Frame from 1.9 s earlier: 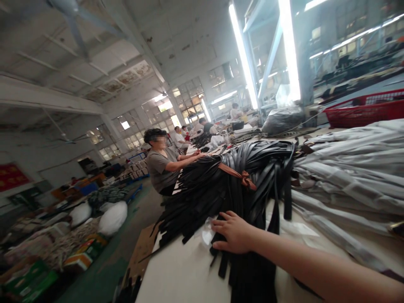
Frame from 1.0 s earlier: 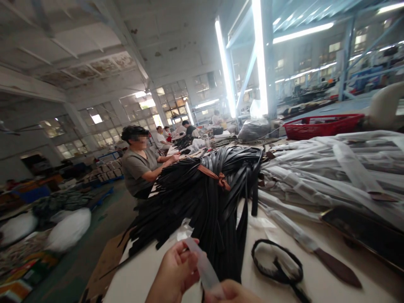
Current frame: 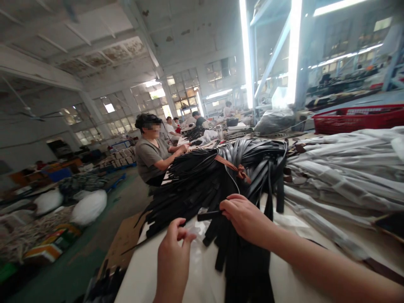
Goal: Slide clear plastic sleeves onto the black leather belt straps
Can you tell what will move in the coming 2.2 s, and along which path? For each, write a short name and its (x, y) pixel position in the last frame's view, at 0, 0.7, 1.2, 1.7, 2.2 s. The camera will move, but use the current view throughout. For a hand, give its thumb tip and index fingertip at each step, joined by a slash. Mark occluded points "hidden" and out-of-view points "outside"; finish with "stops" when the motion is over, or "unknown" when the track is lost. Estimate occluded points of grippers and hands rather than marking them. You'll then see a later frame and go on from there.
clear plastic sleeve: (196, 265) (201, 272) (211, 271) (213, 269) (215, 279)
black leather belt strap: (213, 215) (212, 222) (231, 207) (222, 235) (222, 242)
left hand: (192, 232)/(185, 222) (193, 231)/(186, 221) (210, 247)/(209, 230) (216, 257)/(209, 231) (220, 254)/(212, 235)
right hand: (224, 214)/(222, 218) (226, 218)/(223, 222) (219, 241)/(221, 239) (222, 235)/(227, 235) (222, 232)/(226, 232)

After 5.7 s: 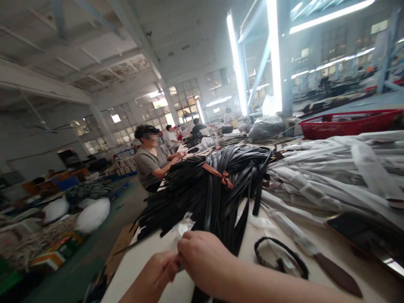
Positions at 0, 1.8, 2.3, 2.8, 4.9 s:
clear plastic sleeve: (179, 265) (95, 279) (88, 292) outside hidden
black leather belt strap: (183, 266) (163, 266) (170, 279) (173, 282) hidden
left hand: (178, 258)/(177, 278) (134, 263)/(145, 261) (146, 276)/(157, 276) (145, 291)/(155, 292) (124, 262)/(125, 249)
right hand: (180, 259)/(185, 261) (183, 266)/(186, 271) (180, 280)/(182, 282) (194, 279)/(200, 288) (196, 271)/(190, 249)

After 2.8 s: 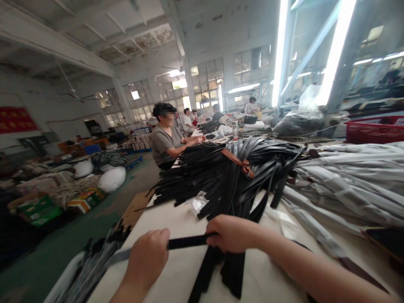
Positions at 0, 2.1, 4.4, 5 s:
left hand: (163, 242)/(170, 246) (144, 216)/(144, 207) unknown
right hand: (208, 244)/(213, 252) (209, 239)/(204, 220) (188, 219)/(185, 199) (219, 204)/(219, 214)

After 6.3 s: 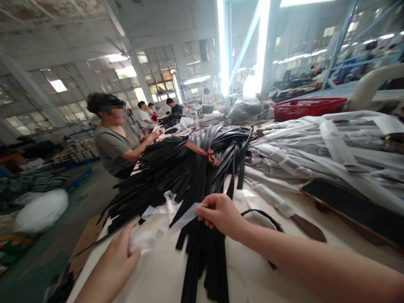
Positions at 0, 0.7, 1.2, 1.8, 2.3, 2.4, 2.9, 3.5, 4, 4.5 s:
clear plastic sleeve: (174, 227) (161, 250) (153, 262) (158, 239) (128, 263) (120, 264) (128, 278) (118, 253) (152, 260) (180, 240)
black leather belt strap: hidden hidden (187, 236) (182, 229) (186, 242) (186, 243) (185, 249) (231, 166) (193, 224) (202, 215)
left hand: (146, 240)/(141, 224) (170, 235)/(164, 219) (166, 233)/(160, 216) (176, 241)/(167, 224) (177, 245)/(180, 223) (172, 243)/(176, 222) (178, 251)/(187, 227) unknown
right hand: (196, 212)/(201, 217) (189, 230)/(176, 219) (189, 226)/(190, 230) (188, 227)/(194, 229) (190, 243)/(197, 244) (192, 245)/(199, 240) (186, 257)/(191, 253) (213, 186)/(217, 192) (197, 224)/(203, 227) (209, 204)/(216, 205)

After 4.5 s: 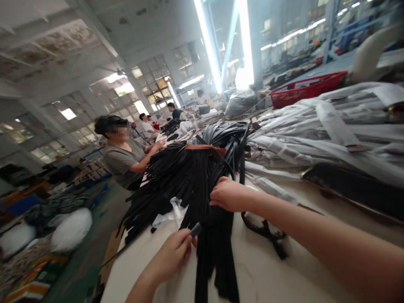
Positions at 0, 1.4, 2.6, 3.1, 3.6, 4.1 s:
clear plastic sleeve: (187, 246) (196, 247) (194, 254) (195, 250) (195, 253) (172, 291)
black leather belt strap: (205, 219) (201, 239) (199, 244) (198, 237) (203, 237) (191, 230)
left hand: (193, 236)/(195, 251) (196, 240)/(202, 257) (195, 239)/(204, 260) (195, 240)/(205, 258) (197, 241)/(205, 262) (184, 267)/(190, 246)
right hand: (210, 207)/(218, 207) (203, 227)/(210, 226) (199, 241)/(209, 238) (202, 237)/(211, 233) (196, 248)/(195, 247) (202, 212)/(203, 212)

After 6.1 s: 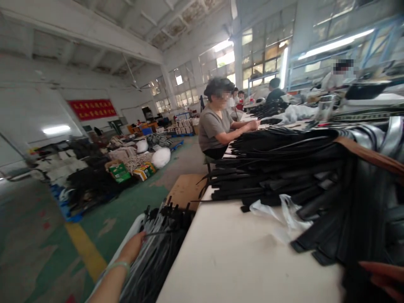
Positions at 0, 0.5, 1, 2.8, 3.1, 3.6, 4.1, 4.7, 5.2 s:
clear plastic sleeve: hidden hidden hidden outside (343, 296) (351, 302) (323, 284) (326, 293) (329, 296)
black leather belt strap: hidden hidden hidden hidden hidden hidden (345, 248) (389, 275) (379, 273)

